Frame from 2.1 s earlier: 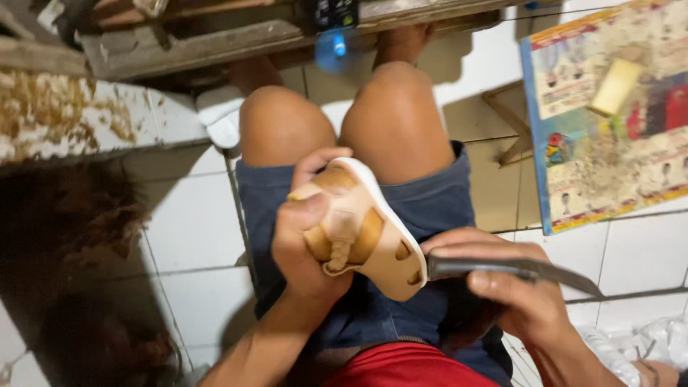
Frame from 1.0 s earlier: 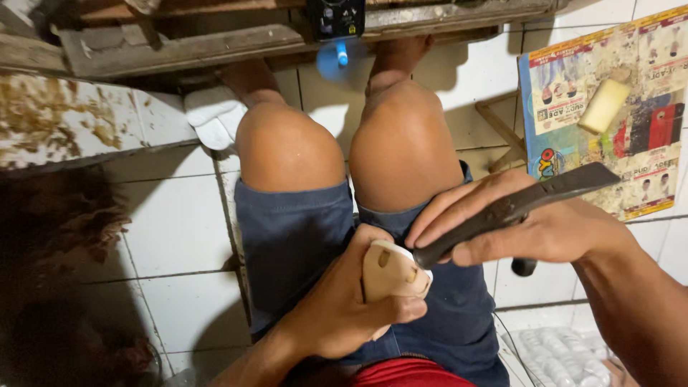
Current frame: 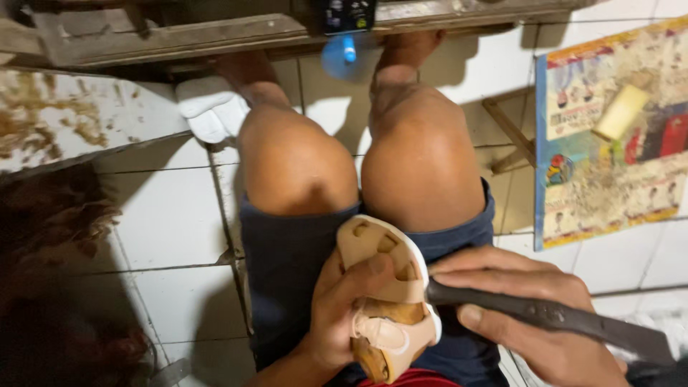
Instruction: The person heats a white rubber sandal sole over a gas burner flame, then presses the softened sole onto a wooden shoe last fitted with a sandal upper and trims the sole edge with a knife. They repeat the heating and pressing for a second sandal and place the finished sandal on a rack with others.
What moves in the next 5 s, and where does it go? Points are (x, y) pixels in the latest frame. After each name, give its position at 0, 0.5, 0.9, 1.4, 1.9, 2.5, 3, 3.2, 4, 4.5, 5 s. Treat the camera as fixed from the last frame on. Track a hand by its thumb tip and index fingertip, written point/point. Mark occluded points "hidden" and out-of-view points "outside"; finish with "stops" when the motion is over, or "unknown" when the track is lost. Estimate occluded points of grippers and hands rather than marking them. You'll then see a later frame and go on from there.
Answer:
tan sandal with white sole on a wooden last: (385, 296) (385, 296) (381, 287) (379, 287) (382, 285) (382, 289) (382, 292) (387, 287) (403, 287) (402, 286) (382, 313)
dark metal cobbler's hammer: (543, 315) (535, 308) (532, 352) (540, 327) (527, 293) (540, 289) (533, 264) (548, 265) (550, 231) (555, 229) (575, 229)
left hand: (379, 265)/(401, 261) (373, 255)/(397, 251) (365, 251)/(384, 237) (382, 268)/(391, 252) (381, 260)/(392, 242) (400, 271)/(396, 247) (403, 276)/(397, 247) (414, 293)/(402, 259) (432, 318)/(413, 279) (427, 317)/(409, 283) (407, 320)/(372, 256)
right hand: (467, 318)/(444, 286) (479, 321)/(447, 296) (463, 332)/(446, 298) (460, 327)/(435, 294) (470, 301)/(445, 274) (477, 284)/(455, 259) (483, 285)/(447, 257) (489, 290)/(452, 261) (486, 283)/(442, 259) (486, 283)/(445, 260) (538, 262)/(487, 243)

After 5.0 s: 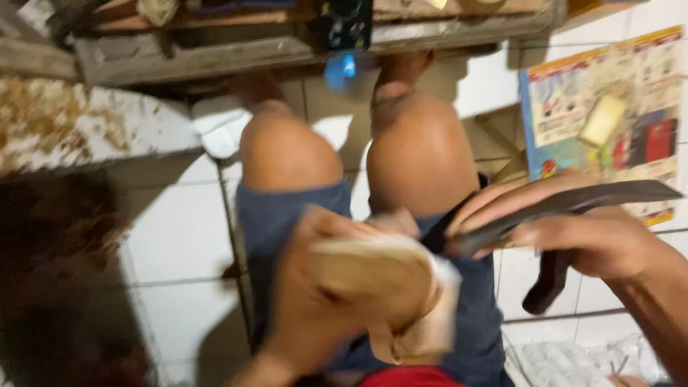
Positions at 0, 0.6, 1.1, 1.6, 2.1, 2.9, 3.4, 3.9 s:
tan sandal with white sole on a wooden last: (387, 292) (349, 213) (335, 193) (338, 201) (355, 214) (367, 259) (368, 246) (371, 248)
dark metal cobbler's hammer: (559, 210) (513, 280) (504, 301) (503, 302) (532, 290) (532, 262) (528, 279) (525, 266)
left hand: (411, 296)/(376, 241) (334, 255)/(284, 150) (360, 187)/(332, 153) (360, 201)/(307, 152) (408, 250)/(345, 199) (379, 326)/(347, 186) (368, 251)/(356, 182) (371, 255)/(374, 188)
right hand: (528, 241)/(482, 231) (498, 274)/(454, 236) (454, 266)/(443, 231) (455, 280)/(438, 245) (466, 288)/(442, 263) (489, 284)/(449, 265) (460, 287)/(440, 261) (456, 280)/(432, 256)

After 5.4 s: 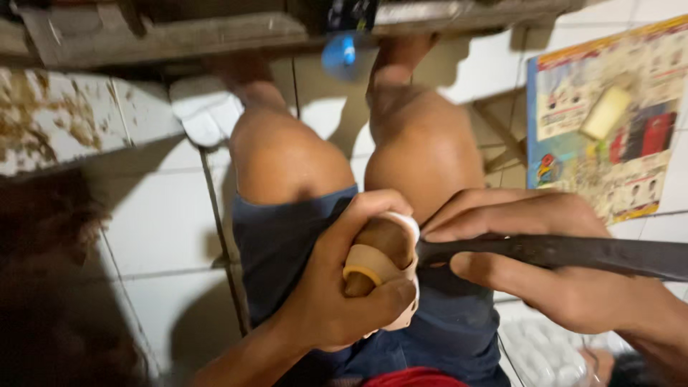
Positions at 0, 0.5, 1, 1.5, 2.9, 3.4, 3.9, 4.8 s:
tan sandal with white sole on a wooden last: (382, 267) (428, 275) (470, 249) (470, 226) (443, 324) (399, 174) (415, 171) (350, 270)
dark metal cobbler's hammer: (554, 253) (543, 178) stops
left hand: (415, 290)/(409, 212) (465, 363)/(419, 206) (506, 319)/(473, 185) (509, 294)/(495, 172) outside/(407, 247) (406, 208)/(397, 113) (418, 213)/(409, 121) (377, 298)/(352, 311)
right hand: (466, 263)/(437, 245) (520, 154)/(529, 135) (502, 223)/(549, 157) (458, 263)/(508, 219) (420, 366)/(462, 299) (432, 191)/(454, 58) (415, 196)/(412, 112) (432, 292)/(380, 213)

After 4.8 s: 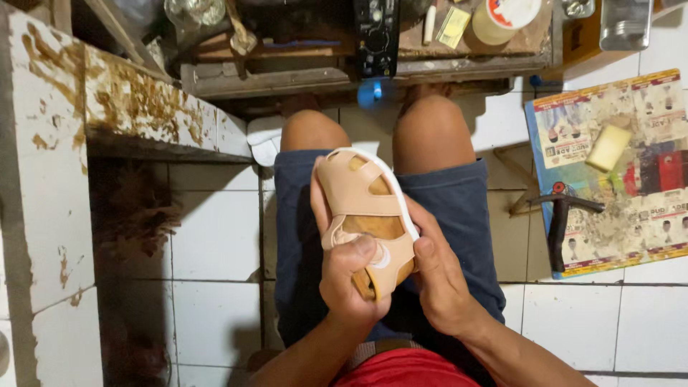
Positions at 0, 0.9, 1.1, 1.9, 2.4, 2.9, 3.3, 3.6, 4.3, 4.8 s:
tan sandal with white sole on a wooden last: (365, 220) (390, 253) (387, 252) (392, 244) (391, 271) (403, 276) (402, 272) (407, 269) (614, 133) (607, 137)
left hand: (385, 245)/(363, 242) (416, 270)/(367, 215) (414, 273)/(364, 221) (410, 256)/(374, 229) (401, 293)/(365, 240) (403, 283)/(381, 247) (405, 281)/(372, 242) (405, 285)/(366, 226) (350, 222)/(350, 187) (358, 225)/(358, 191)
right hand: (425, 234)/(393, 192) (417, 324)/(399, 226) (416, 325)/(402, 224) (433, 315)/(403, 224) (421, 343)/(415, 235) (427, 350)/(419, 243) (433, 345)/(421, 240) (437, 344)/(426, 237) (614, 129)/(587, 139) (583, 148)/(611, 137)

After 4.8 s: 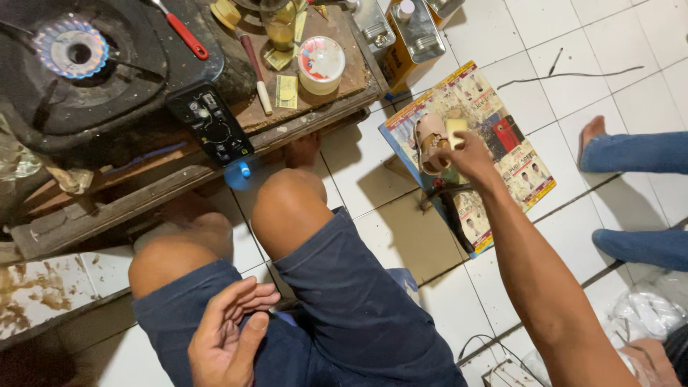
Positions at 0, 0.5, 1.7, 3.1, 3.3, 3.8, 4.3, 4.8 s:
tan sandal with white sole on a wooden last: (432, 143) (409, 123) (343, 275) outside outside outside outside outside
tan sandal upper on a wooden last, without outsole: hidden hidden hidden outside outside outside (195, 385) (298, 200)
left hand: (263, 314)/(250, 279) (275, 278)/(270, 256) (372, 274)/(356, 240) unknown
right hand: (431, 147)/(448, 129) (411, 147)/(391, 132) (378, 257)/(359, 215) (264, 230)/(252, 219) (262, 237)/(253, 223) (257, 248)/(249, 232) (220, 291)/(192, 342) (289, 170)/(265, 184)

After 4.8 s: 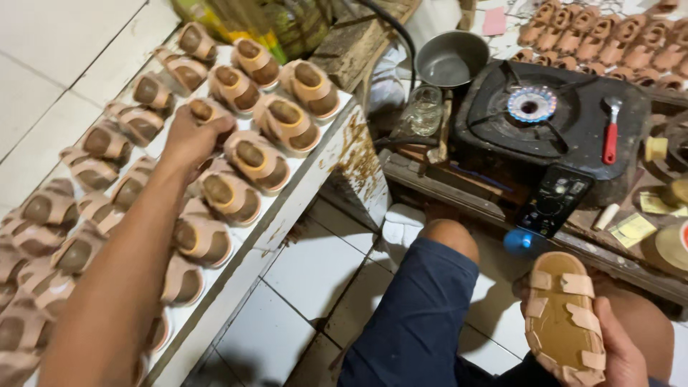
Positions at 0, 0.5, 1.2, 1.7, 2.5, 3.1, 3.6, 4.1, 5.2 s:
tan sandal upper on a wooden last, without outsole: (563, 318) (588, 257) (645, 305) (650, 323) (617, 294) (619, 288) (589, 271) (601, 267) (597, 141)
white rubber sole: hidden hidden hidden (418, 251) (407, 240) (406, 255) (479, 108) (529, 72) (510, 99)
left hand: (229, 118)/(213, 110) (344, 245)/(329, 199) (441, 223)/(434, 212) (417, 237)/(418, 236) (411, 251)/(410, 239) (410, 243)/(414, 249) (465, 139)/(468, 107) (539, 80)/(506, 36) (522, 92)/(499, 70)
right hand: (602, 297)/(555, 280) (645, 241)/(586, 216) outside/(636, 261) outside/(636, 269) (674, 270)/(608, 247) outside/(618, 240) (644, 262)/(588, 233) (679, 257)/(618, 228) (611, 123)/(606, 123)

